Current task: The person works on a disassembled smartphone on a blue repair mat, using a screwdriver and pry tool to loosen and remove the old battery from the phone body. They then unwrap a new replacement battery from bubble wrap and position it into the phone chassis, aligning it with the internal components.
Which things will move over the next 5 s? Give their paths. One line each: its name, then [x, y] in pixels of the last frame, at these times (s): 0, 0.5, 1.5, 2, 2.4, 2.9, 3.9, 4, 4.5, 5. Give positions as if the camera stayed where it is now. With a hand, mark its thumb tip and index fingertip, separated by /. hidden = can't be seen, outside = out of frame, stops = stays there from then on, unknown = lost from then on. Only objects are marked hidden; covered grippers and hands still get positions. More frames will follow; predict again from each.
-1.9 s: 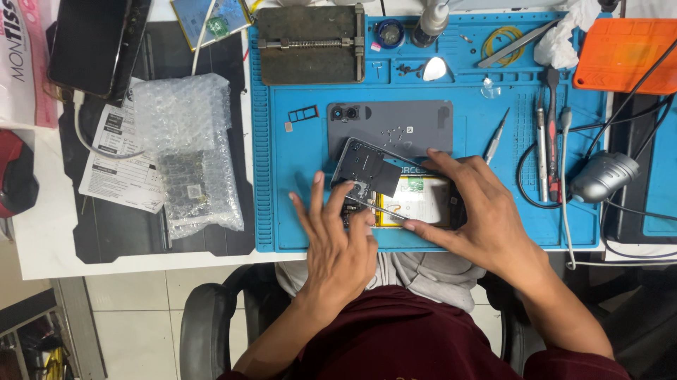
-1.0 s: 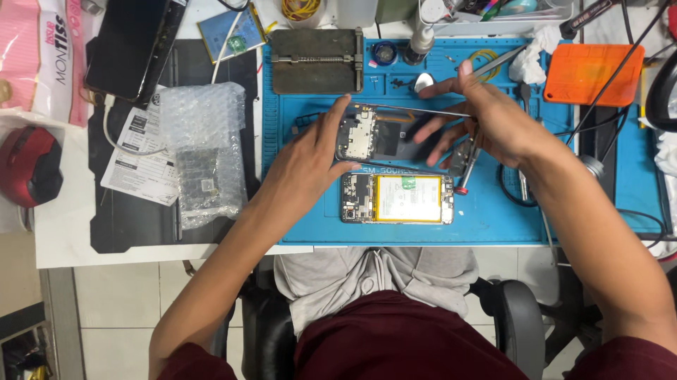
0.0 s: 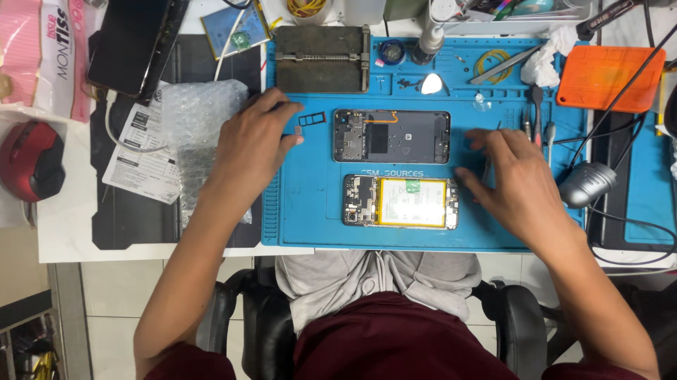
open phone body with yellow-edged battery: [400, 202] [400, 202] [400, 202] [400, 202] [399, 201] [400, 202] [415, 186] [415, 186] [409, 188] [399, 187]
silver pointed pry tool: [496, 135] [496, 135] [496, 135] [496, 135] [496, 135] [509, 141] [521, 145] stops
left hand: [299, 142]/[297, 113] [299, 130]/[291, 125] [306, 129]/[299, 120] [324, 166]/[315, 138] [353, 237]/[359, 168] [355, 239]/[358, 172] [402, 202]/[380, 145] [401, 202]/[378, 143] [401, 209]/[376, 151] [390, 205]/[370, 155]
right hand: [461, 173]/[470, 137] [488, 180]/[479, 160] [495, 175]/[482, 160] [467, 202]/[476, 175] [425, 215]/[431, 185] [459, 184]/[476, 161] [427, 182]/[444, 165] [430, 177]/[442, 164] [430, 176]/[434, 161] [426, 179]/[435, 161]

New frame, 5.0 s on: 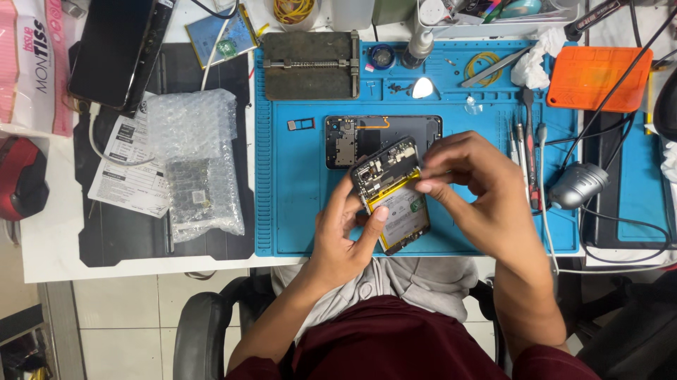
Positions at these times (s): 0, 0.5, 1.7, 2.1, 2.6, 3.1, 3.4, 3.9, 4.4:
left hand: [385, 212]/[362, 162] [396, 219]/[369, 169] [406, 230]/[379, 191] [407, 233]/[380, 196] [401, 231]/[374, 192] [394, 228]/[370, 187] [395, 230]/[371, 189] [376, 227]/[339, 194] [355, 233]/[348, 209]
right hand: [420, 186]/[428, 168] [396, 202]/[397, 183] [407, 212]/[408, 196] [414, 218]/[412, 201] [406, 208]/[422, 175] [402, 205]/[416, 173] [403, 207]/[414, 178] [388, 236]/[404, 159] [406, 238]/[396, 170]

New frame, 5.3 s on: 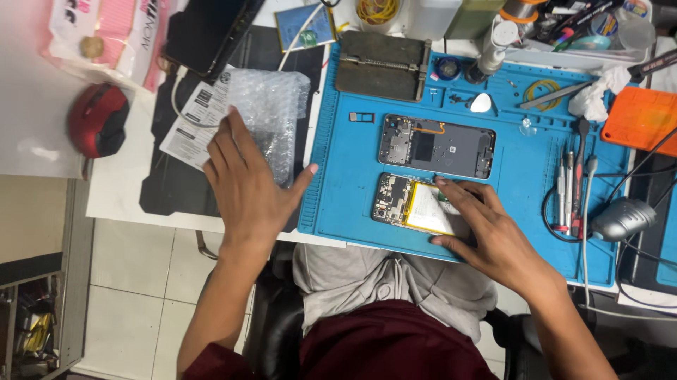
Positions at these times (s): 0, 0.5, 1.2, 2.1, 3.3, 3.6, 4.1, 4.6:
open phone body with yellow-edged battery: [423, 209] [461, 216] stops
clear bubble wrap: [267, 121] [266, 132] [522, 180] [540, 164] [386, 74] [332, 84] [350, 108] [379, 129]
black battery package with yellow circle logo: [267, 153] [262, 156] [519, 183] [528, 166] [412, 120] [390, 147] [383, 144] [393, 152]
left hand: [311, 170]/[230, 117] [293, 172]/[216, 93] [450, 185]/[479, 164] [412, 203]/[462, 152] [417, 158]/[371, 113] [413, 177]/[337, 132] [387, 164]/[338, 127] [369, 162]/[360, 135]
right hand: [433, 245]/[441, 181] [456, 232]/[450, 184] [495, 202]/[502, 170] [573, 239]/[596, 234] [443, 207]/[458, 188] [436, 206]/[456, 190] [450, 206]/[469, 198] [433, 218]/[455, 198]

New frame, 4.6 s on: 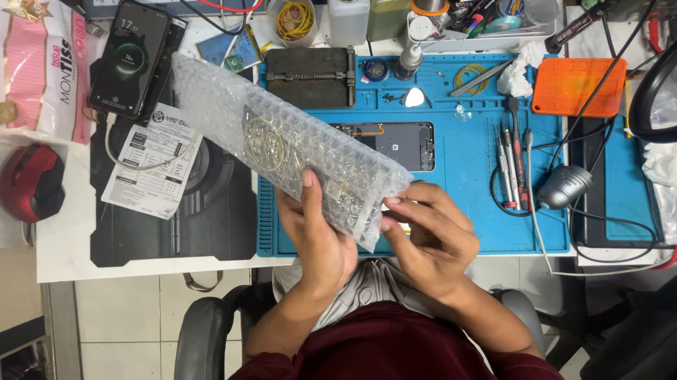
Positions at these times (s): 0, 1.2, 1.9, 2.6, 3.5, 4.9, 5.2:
clear bubble wrap: [291, 151] [220, 135] [260, 132] [338, 121] [344, 136] [320, 136] [309, 144]
black battery package with yellow circle logo: [307, 171] [297, 178] [319, 184] [344, 185] [353, 201] [334, 197] [329, 207]
left hand: [305, 179]/[298, 151] [347, 198]/[258, 171] [355, 209]/[294, 182] [362, 209]/[326, 171] [369, 210]/[350, 182] [341, 209]/[324, 170] [321, 219]/[301, 156]
right hand: [380, 220]/[394, 198] [401, 199]/[422, 189] [381, 189]/[372, 175] [392, 217]/[385, 202] [396, 243]/[378, 218] [413, 228]/[417, 200] [429, 210]/[443, 173]

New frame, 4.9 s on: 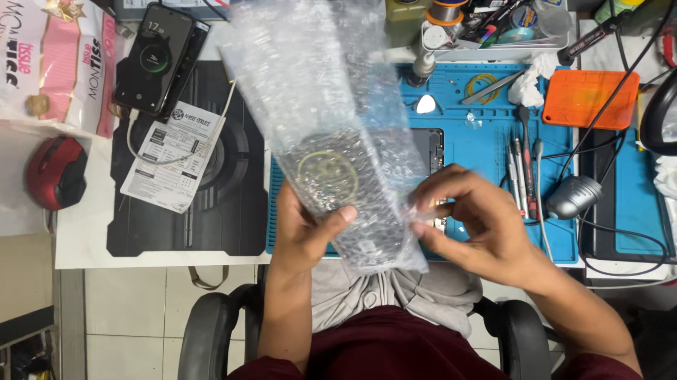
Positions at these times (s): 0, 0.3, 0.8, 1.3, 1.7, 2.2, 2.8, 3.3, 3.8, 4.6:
clear bubble wrap: [333, 137] [322, 145] [341, 169] [345, 200] [341, 181] [337, 167] [282, 139] [292, 127] [295, 142] [337, 147]
black battery package with yellow circle logo: [344, 197] [338, 207] [344, 217] hidden hidden hidden hidden hidden [302, 137] [308, 162]
left hand: [350, 209]/[335, 171] [330, 218]/[313, 157] [400, 252]/[320, 152] [313, 244]/[304, 183] [296, 230]/[315, 180] [301, 187]/[279, 166] [173, 129]/[153, 127] [288, 148]/[270, 145] [215, 142]/[223, 116] [302, 175]/[286, 128]
right hand: [421, 231]/[425, 202] [438, 212]/[452, 176] [377, 220]/[389, 177] [407, 193]/[398, 187] [358, 194]/[367, 173] [325, 191]/[355, 156] [362, 187]/[365, 123] [339, 160]/[338, 137] [366, 159]/[370, 135] [435, 147]/[450, 153]

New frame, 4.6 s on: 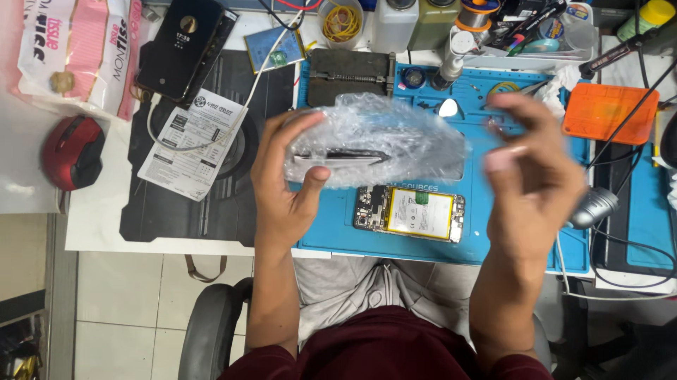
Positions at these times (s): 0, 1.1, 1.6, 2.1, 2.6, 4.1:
clear bubble wrap: [370, 142] [333, 135] [323, 135] [335, 139] [334, 139] [287, 147]
black battery package with yellow circle logo: [341, 156] [334, 161] [334, 152] [335, 171] [329, 166] [508, 129]
left hand: [336, 168]/[319, 121] [386, 178]/[285, 137] [377, 166]/[288, 154] [384, 175]/[310, 172] [392, 169]/[299, 141] [325, 166]/[206, 103]
right hand: [471, 148]/[483, 155] [378, 158]/[376, 153] [384, 143]/[388, 144] [366, 168]/[358, 148] [355, 175]/[360, 159] [648, 111]/[609, 91]

